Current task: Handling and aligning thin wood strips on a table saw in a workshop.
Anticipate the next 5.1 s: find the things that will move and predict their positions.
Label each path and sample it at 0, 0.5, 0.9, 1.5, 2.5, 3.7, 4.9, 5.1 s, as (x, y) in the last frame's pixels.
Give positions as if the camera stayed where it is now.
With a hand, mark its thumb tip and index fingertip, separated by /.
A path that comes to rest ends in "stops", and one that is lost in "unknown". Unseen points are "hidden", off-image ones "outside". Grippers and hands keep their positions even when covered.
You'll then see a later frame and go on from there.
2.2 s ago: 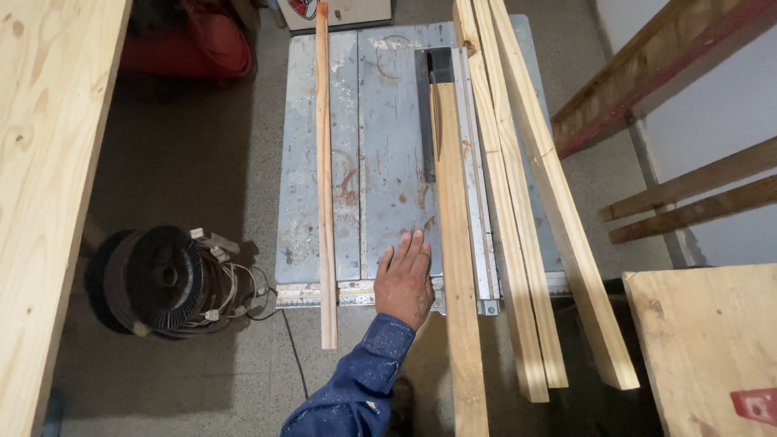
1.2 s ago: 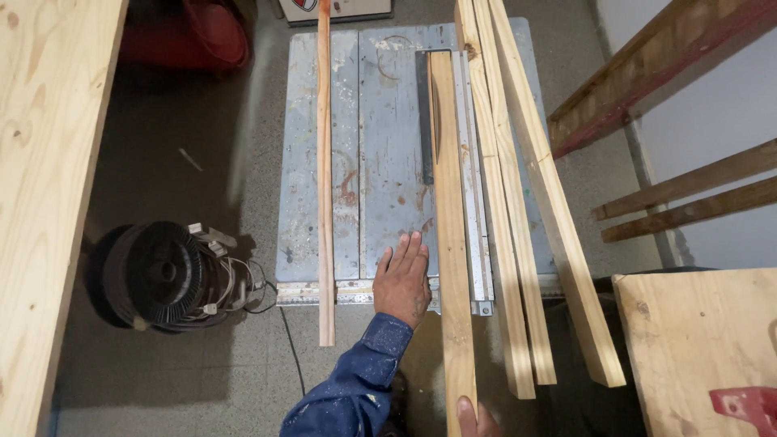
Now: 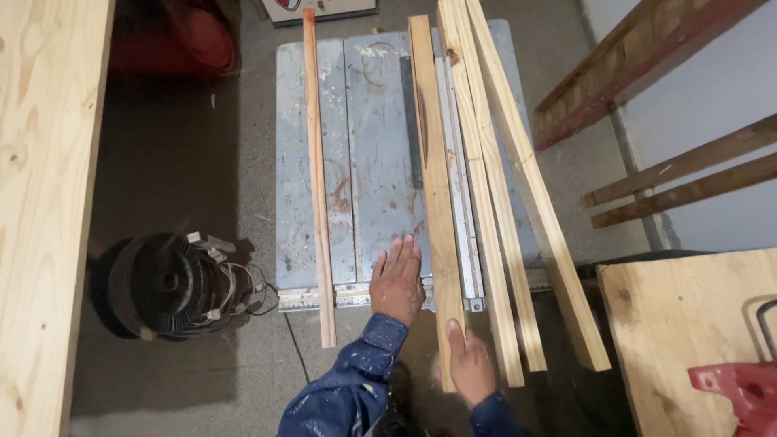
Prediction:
tan wood strip: (437, 194) (442, 179) (439, 173) (432, 170) (432, 149) (431, 119) (423, 81) (422, 78)
left hand: (414, 273)/(417, 248) (444, 341)/(438, 292) (440, 377)/(449, 345) (428, 354)/(444, 327) (439, 310)/(441, 276) (431, 252)/(434, 242) (422, 222)/(423, 215) (416, 230)/(408, 233)
right hand: (453, 322)/(447, 340) (455, 306)/(449, 319) (455, 326)/(456, 335) (465, 281)/(459, 251) (458, 284)/(461, 254) (460, 281)/(459, 253) (447, 208)/(451, 219) (450, 207)/(451, 218)

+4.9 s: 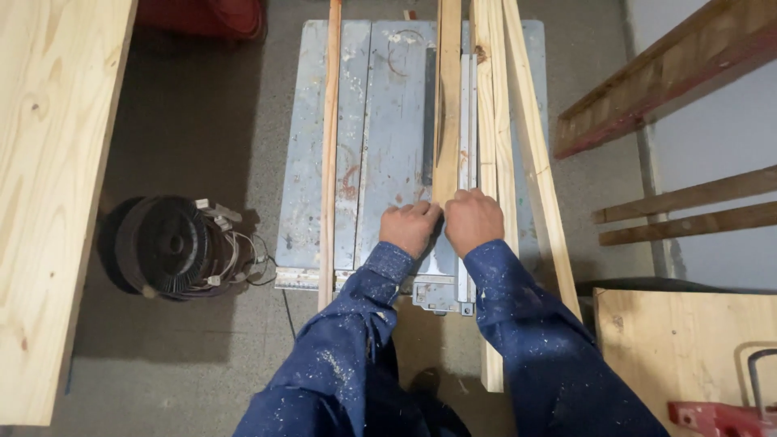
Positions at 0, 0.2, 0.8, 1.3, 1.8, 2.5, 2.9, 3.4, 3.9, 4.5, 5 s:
tan wood strip: (449, 79) (449, 76) (450, 65) (451, 54) (452, 42) (454, 20) outside outside outside outside outside
left hand: (428, 221)/(431, 215) (421, 230)/(414, 231) (417, 240)/(413, 244) (417, 239)/(414, 243) (418, 240)/(413, 242) (419, 239)/(415, 242) (417, 242)/(415, 244) (419, 242)/(414, 247) (418, 242)/(415, 244) stops
right hand: (456, 211)/(458, 223) (458, 210)/(458, 222) (459, 197)/(458, 208) (458, 184)/(459, 198) (456, 176)/(458, 190) (452, 152)/(454, 161) (454, 122)/(452, 127) (456, 81)/(455, 84) (478, 52)/(461, 53) (456, 32)/(469, 23) outside

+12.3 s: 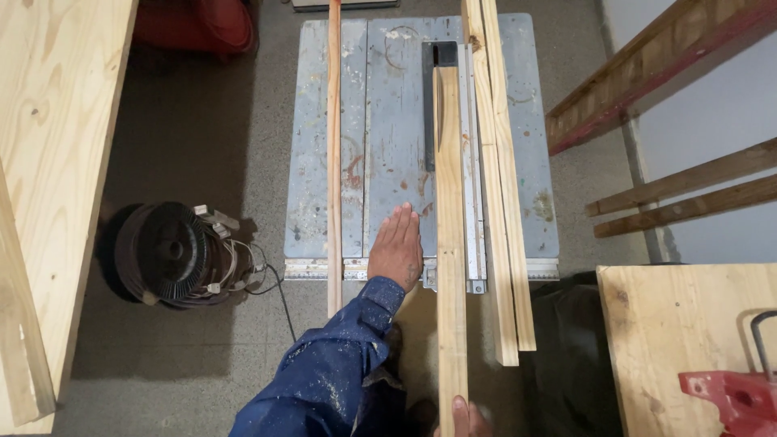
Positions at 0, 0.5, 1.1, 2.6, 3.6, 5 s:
pale pine wood strip: (450, 249) (451, 231) (451, 211) (448, 181) (448, 163) (446, 128)
left hand: (416, 240)/(414, 213) (416, 241)/(416, 213) (418, 241)/(416, 213) (448, 369)/(440, 338) (437, 342)/(444, 318) (443, 295)/(445, 263)
right hand: (444, 418)/(459, 403) (460, 371)/(444, 385) (461, 338)/(444, 356) (456, 319)/(453, 325) (464, 220)/(463, 181) (461, 224)/(464, 183)

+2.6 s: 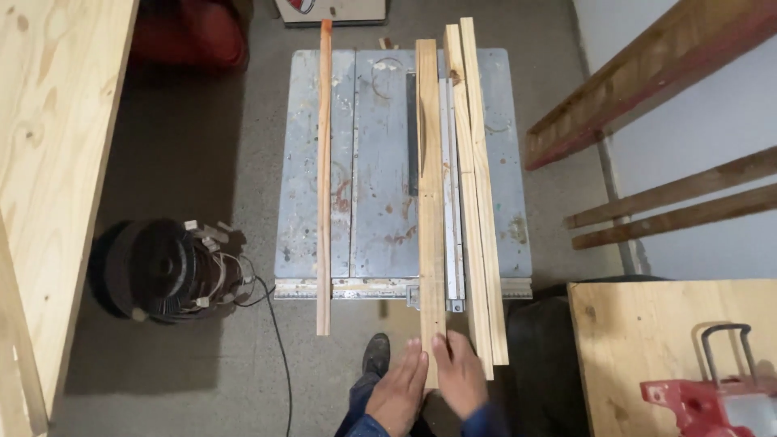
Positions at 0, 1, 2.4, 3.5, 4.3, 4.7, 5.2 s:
pale pine wood strip: (431, 206) (431, 191) (429, 157) (430, 130) (431, 118) (430, 115) (428, 104)
left hand: (430, 383)/(423, 354) (420, 358)/(427, 336) (427, 312)/(429, 282) (420, 268)/(428, 244) (419, 238)/(421, 236) (421, 238)/(416, 236) (419, 241)/(414, 245)
right hand: (437, 337)/(435, 342) (445, 243)/(444, 208) (443, 247)/(446, 209) (443, 245)/(442, 214) (438, 246)/(438, 239) (438, 235)/(443, 240) (435, 223)/(446, 230)

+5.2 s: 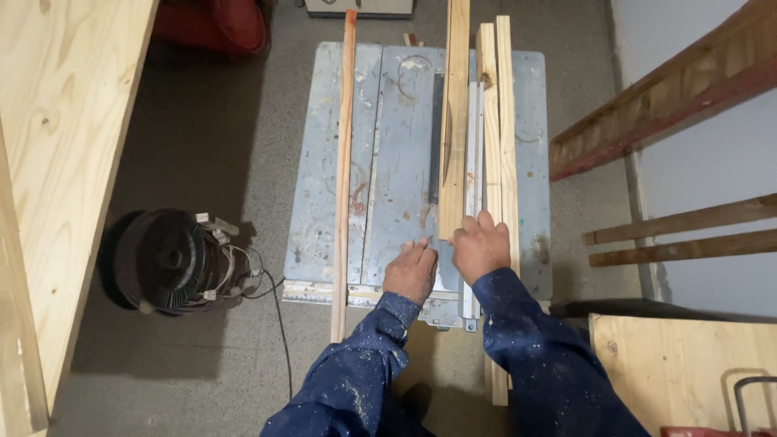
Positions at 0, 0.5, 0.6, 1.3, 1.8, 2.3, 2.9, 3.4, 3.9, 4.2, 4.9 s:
pale pine wood strip: (455, 112) (455, 103) (455, 100) (456, 95) (456, 93) (459, 90) (458, 92) (460, 79) (461, 78) (459, 76) (460, 86)
left hand: (434, 255)/(429, 259) (434, 256)/(428, 260) (435, 255)/(428, 259) (433, 255)/(428, 258) (434, 255)/(429, 259) (437, 253)/(440, 236) (461, 232)/(446, 219) (460, 235)/(452, 227) (458, 233)/(450, 230) (460, 228)/(453, 219) (458, 242)/(453, 221)
right hand: (452, 238)/(464, 246) (456, 228)/(465, 237) (455, 226)/(465, 235) (459, 230)/(462, 239) (457, 232)/(461, 239) (458, 229)/(462, 221) (459, 239)/(459, 235) (465, 252)/(464, 241) stops

